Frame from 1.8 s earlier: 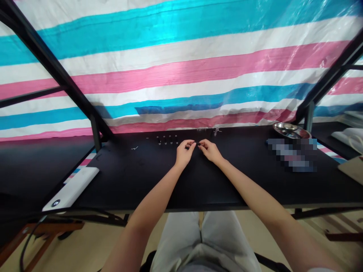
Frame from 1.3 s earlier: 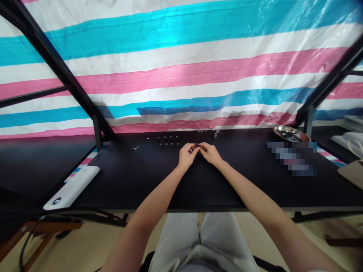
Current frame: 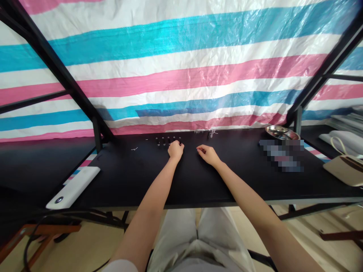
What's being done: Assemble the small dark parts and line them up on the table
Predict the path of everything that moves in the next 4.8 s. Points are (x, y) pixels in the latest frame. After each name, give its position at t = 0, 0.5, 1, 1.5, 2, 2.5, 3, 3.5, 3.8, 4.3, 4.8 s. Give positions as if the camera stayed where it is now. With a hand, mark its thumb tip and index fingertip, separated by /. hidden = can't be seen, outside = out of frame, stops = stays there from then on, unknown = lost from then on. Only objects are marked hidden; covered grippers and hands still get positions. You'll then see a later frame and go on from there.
small dark cylindrical part: (208, 136) (208, 136) (208, 136) (208, 136) (211, 135) (214, 134) (202, 141) (199, 144) (197, 144) stops
left hand: (182, 144)/(180, 145) (182, 145)/(180, 146) (202, 145)/(204, 137) (207, 134)/(208, 133) (190, 143)/(190, 142) (191, 147)/(190, 147) (189, 145)/(188, 144) (190, 145)/(189, 147) (192, 147)/(192, 149) (191, 146)/(191, 147) (181, 141)/(183, 143)
right hand: (199, 150)/(196, 150) (201, 149)/(199, 150) (213, 144)/(211, 143) (210, 145)/(210, 140) (206, 140)/(208, 136) (214, 136)/(213, 135) (207, 138)/(210, 141) (205, 140)/(207, 143) (202, 142)/(204, 143) (198, 147)/(199, 145) (195, 149)/(196, 149)

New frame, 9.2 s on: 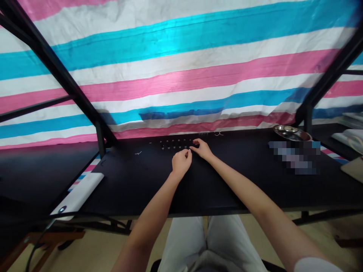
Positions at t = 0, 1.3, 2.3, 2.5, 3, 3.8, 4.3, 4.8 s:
small dark cylindrical part: (191, 147) (196, 147) (196, 147) (195, 146) (200, 149) (211, 134) stops
left hand: (190, 151)/(190, 156) (194, 151)/(193, 148) (197, 150)/(195, 149) (195, 150)/(194, 149) (196, 151)/(195, 150) (198, 156)/(201, 156) stops
right hand: (190, 147)/(192, 142) (202, 145)/(201, 146) (200, 148)/(199, 146) (198, 152)/(197, 149) (196, 157)/(197, 155) (211, 136)/(212, 138) (210, 137)/(211, 138) unknown

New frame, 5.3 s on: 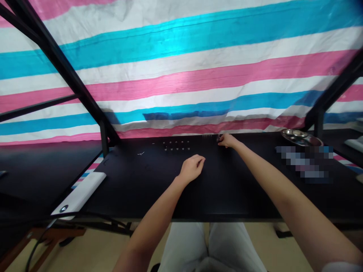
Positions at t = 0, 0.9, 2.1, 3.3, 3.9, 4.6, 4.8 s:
small dark cylindrical part: (189, 150) hidden (204, 150) stops
left hand: (204, 161)/(206, 161) (194, 152)/(187, 137) (202, 153)/(199, 150) stops
right hand: (219, 145)/(220, 143) (209, 154)/(207, 154) (210, 148)/(208, 147) stops

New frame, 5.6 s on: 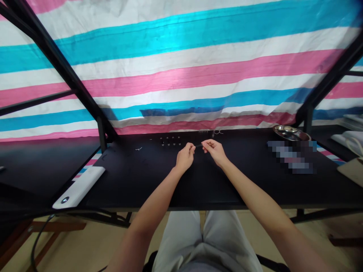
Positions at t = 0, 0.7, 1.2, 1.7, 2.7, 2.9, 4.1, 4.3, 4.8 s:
small dark cylindrical part: (199, 146) (199, 146) (199, 145) (199, 147) (201, 144) (199, 146) (214, 134) stops
right hand: (203, 144)/(202, 144) (203, 144)/(203, 144) (203, 145)/(202, 145) (201, 150)/(198, 147) (201, 149)/(200, 148) (200, 151)/(199, 151) (211, 137)/(212, 137) stops

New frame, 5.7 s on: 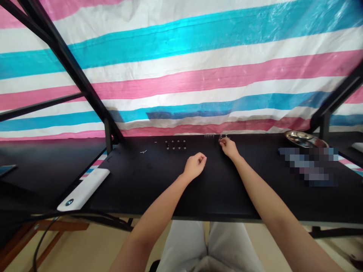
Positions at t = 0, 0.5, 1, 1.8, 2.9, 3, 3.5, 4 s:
left hand: (205, 159)/(206, 161) (205, 159)/(206, 161) (205, 160)/(206, 162) (206, 160)/(207, 162) (206, 161)/(207, 163) (207, 161)/(207, 163) (206, 161)/(207, 162) (189, 149)/(185, 139)
right hand: (221, 143)/(219, 142) (220, 144)/(220, 144) (220, 145)/(221, 144) (222, 145)/(222, 144) (219, 144)/(220, 144) (218, 143)/(220, 143) (221, 146)/(223, 145) (218, 155)/(220, 154)

